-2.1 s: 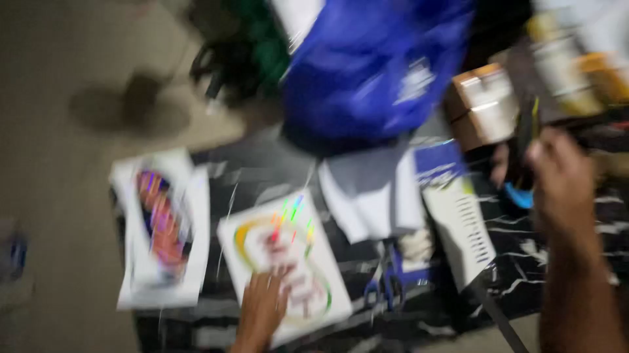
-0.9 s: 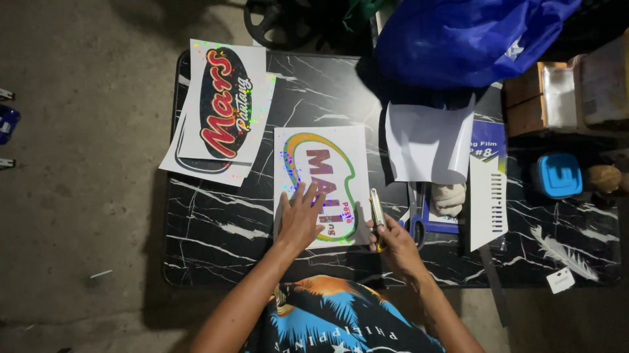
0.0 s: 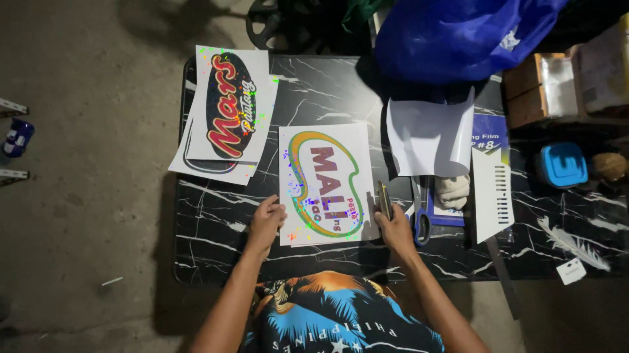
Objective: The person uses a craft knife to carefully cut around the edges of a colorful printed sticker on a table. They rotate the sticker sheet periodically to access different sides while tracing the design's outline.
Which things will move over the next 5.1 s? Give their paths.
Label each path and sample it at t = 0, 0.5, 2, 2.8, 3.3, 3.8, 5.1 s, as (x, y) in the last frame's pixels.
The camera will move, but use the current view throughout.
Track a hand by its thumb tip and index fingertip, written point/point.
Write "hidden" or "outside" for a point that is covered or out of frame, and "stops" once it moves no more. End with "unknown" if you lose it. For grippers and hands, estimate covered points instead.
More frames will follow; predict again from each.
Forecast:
yellow and silver craft knife: (384, 204) (383, 201) (380, 227) (372, 212) (369, 213) (370, 201) (355, 187)
green and orange MALI sticker sheet: (327, 184) (330, 187) (320, 212) stops
left hand: (283, 207)/(278, 198) (297, 210)/(284, 194) (277, 231)/(266, 214) (336, 227)/(338, 184) stops
right hand: (377, 215)/(381, 210) (377, 211)/(382, 206) (371, 239)/(377, 229) (377, 218)/(369, 213) (375, 216)/(370, 222) (375, 206)/(370, 211) (360, 201)/(354, 177)

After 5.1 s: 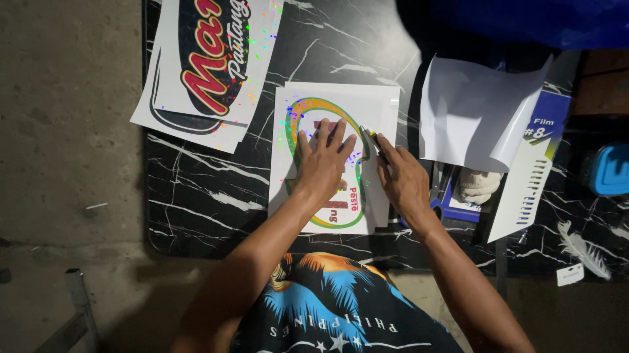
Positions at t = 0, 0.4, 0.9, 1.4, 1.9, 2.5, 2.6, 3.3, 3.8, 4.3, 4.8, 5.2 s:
right hand: (380, 164)/(379, 134) (379, 163)/(380, 134) (377, 161)/(375, 134) (378, 161)/(374, 136) (378, 161)/(374, 136) (379, 163)/(377, 137) (379, 163)/(376, 137) (381, 165)/(378, 140) (381, 168)/(379, 142) (382, 170)/(380, 145) stops

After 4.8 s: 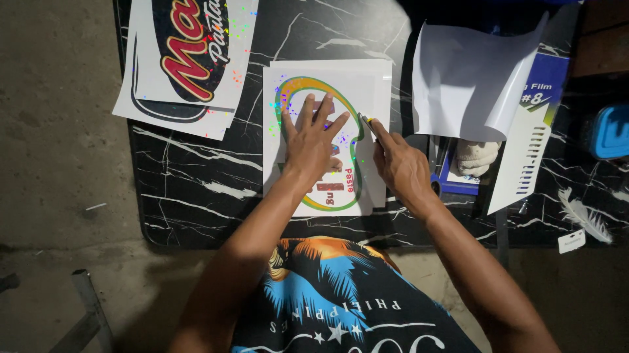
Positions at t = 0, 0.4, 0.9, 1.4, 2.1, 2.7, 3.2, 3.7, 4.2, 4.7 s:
yellow and silver craft knife: (372, 132) (373, 133) (373, 135) (373, 136) (374, 138) (375, 140) (375, 143) stops
right hand: (377, 149)/(375, 120) (377, 151)/(375, 122) (377, 153)/(376, 124) (377, 156)/(377, 126) (376, 157)/(377, 127) (376, 162)/(378, 131) (377, 164)/(380, 133) (377, 166)/(381, 135) stops

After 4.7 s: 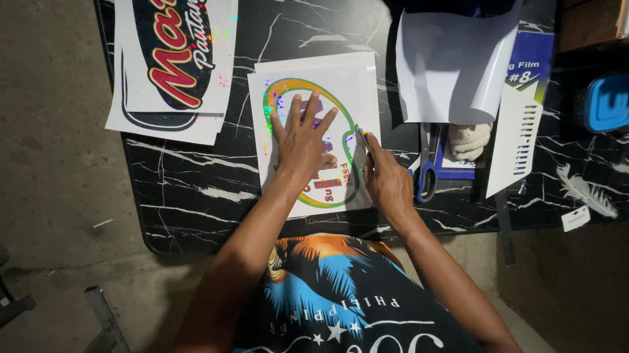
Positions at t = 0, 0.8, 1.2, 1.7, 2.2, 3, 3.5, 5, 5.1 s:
yellow and silver craft knife: (366, 143) (367, 130) (358, 119) (346, 118) (347, 118) (349, 118) (350, 119) (351, 124) (350, 126)
green and orange MALI sticker sheet: (311, 142) (315, 146) (315, 153) (320, 159) (325, 159) stops
left hand: (333, 166)/(337, 110) (337, 152)/(325, 105) (323, 158)/(311, 110) (328, 168)/(313, 112) stops
right hand: (367, 164)/(370, 134) (373, 146)/(367, 118) (366, 131)/(354, 107) (358, 130)/(339, 105) (362, 132)/(341, 108) (363, 133)/(343, 109) (360, 137)/(343, 109) (358, 142)/(347, 115) (358, 142)/(346, 116)

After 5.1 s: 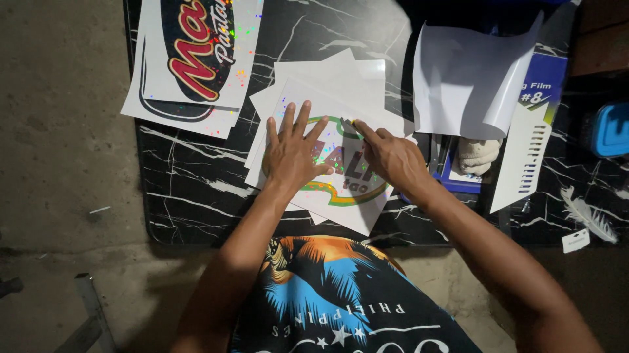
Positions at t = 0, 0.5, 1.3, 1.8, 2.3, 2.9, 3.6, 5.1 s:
yellow and silver craft knife: (359, 131) (356, 134) (354, 138) (353, 139) (352, 141) (353, 143) (352, 145) (369, 155)
green and orange MALI sticker sheet: (333, 161) (333, 160) (336, 159) (339, 157) (341, 159) (340, 158) (340, 159) (320, 137)
right hand: (365, 148)/(356, 122) (361, 153)/(356, 123) (358, 157)/(358, 126) (352, 156)/(356, 129) (351, 158)/(356, 131) (352, 159)/(356, 134) (353, 163)/(357, 135) (364, 169)/(375, 141)

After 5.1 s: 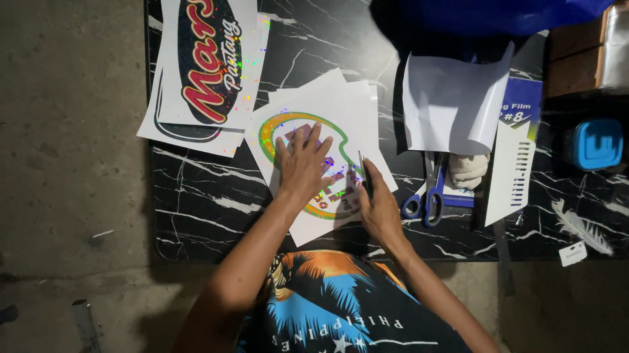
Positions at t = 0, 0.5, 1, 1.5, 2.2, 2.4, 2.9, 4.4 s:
yellow and silver craft knife: (365, 174) (353, 167) (351, 166) (350, 164) (353, 165) (353, 164) (354, 167) (358, 170)
right hand: (361, 187)/(370, 161) (352, 182)/(355, 154) (351, 179)/(354, 152) (349, 181)/(353, 151) (353, 175)/(358, 156) (355, 181)/(358, 155) (360, 184)/(359, 157) (362, 183)/(360, 160)

